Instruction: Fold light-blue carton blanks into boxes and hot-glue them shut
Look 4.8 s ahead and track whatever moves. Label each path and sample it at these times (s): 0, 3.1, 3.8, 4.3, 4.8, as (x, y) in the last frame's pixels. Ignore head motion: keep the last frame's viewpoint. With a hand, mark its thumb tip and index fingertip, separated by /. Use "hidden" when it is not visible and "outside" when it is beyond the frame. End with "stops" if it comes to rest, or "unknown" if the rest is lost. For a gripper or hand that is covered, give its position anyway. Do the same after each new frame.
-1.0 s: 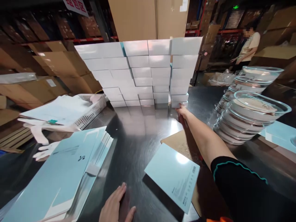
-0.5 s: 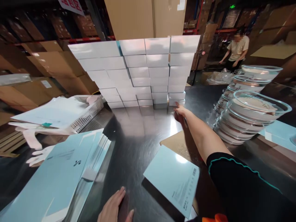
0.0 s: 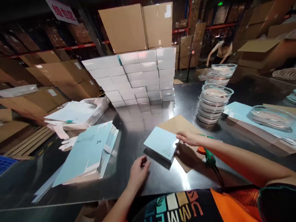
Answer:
white work glove: (68, 144) hidden hidden (159, 146) (160, 152)

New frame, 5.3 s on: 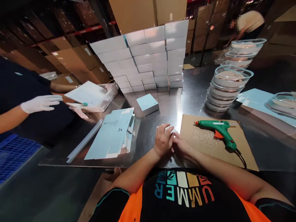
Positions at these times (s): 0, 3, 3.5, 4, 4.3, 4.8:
white work glove: (173, 134) (180, 129) (165, 123) (163, 120) (158, 120) (151, 126)
left hand: (171, 133)/(173, 128) (188, 147)/(184, 148) (174, 134)/(160, 141) (176, 137)/(170, 140) (167, 131)/(168, 136) (168, 147)/(170, 147)

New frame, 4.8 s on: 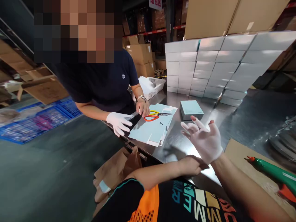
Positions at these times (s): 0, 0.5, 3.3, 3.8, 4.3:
red and yellow scissors: (154, 115) (152, 115) hidden (146, 130) (164, 133)
white work glove: (205, 140) (208, 144) hidden (152, 139) (175, 142)
left hand: (204, 168)/(206, 170) (170, 112)/(168, 109) (142, 143)/(141, 143) stops
right hand: (210, 117)/(193, 117) (205, 125)/(195, 127) unknown

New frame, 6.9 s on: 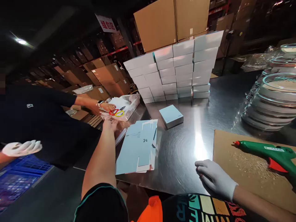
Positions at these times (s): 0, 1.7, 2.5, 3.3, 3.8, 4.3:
light-blue carton blank folded into a box: (136, 146) (236, 157) (224, 166) (202, 161) (229, 167) (251, 173)
green hot glue gun: (271, 154) (271, 154) (271, 154) (260, 156) outside (250, 169)
white work glove: (216, 178) outside (279, 168) outside outside outside
right hand: (200, 172)/(198, 178) (275, 151)/(244, 143) (241, 142)/(242, 148) (279, 169)/outside outside (268, 191)/(271, 189)

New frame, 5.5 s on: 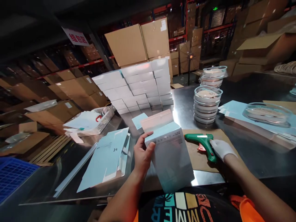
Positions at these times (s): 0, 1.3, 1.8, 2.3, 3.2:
light-blue carton blank folded into a box: (168, 154) (171, 158) (151, 122) (165, 134) (165, 151)
round glass dish with lid: (208, 94) (208, 94) (207, 94) (201, 89) hidden
white work glove: (222, 149) (192, 149) (218, 98) (224, 93) (190, 155)
left hand: (154, 141)/(152, 133) (171, 158)/(168, 147) (144, 138)/(136, 130) (158, 149)/(149, 137) (159, 156)/(153, 146)
right hand: (204, 136)/(207, 143) (174, 155)/(166, 134) (210, 97)/(210, 95) (209, 89)/(210, 92) (173, 146)/(171, 137)

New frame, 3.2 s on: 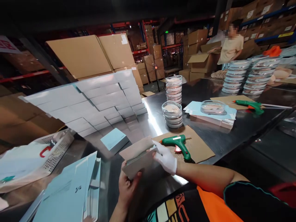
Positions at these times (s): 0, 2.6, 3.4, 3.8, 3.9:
light-blue carton blank folded into a box: (143, 163) (150, 156) (148, 163) (144, 135) hidden
white work glove: (166, 158) (169, 146) (169, 154) (162, 136) hidden
left hand: (138, 171)/(130, 162) (143, 160)/(139, 153) (139, 170)/(142, 163) (123, 134)/(120, 132) (124, 136)/(122, 134)
right hand: (150, 156)/(146, 146) (152, 143)/(149, 136) (158, 161)/(149, 154) (150, 135)/(151, 130) unknown

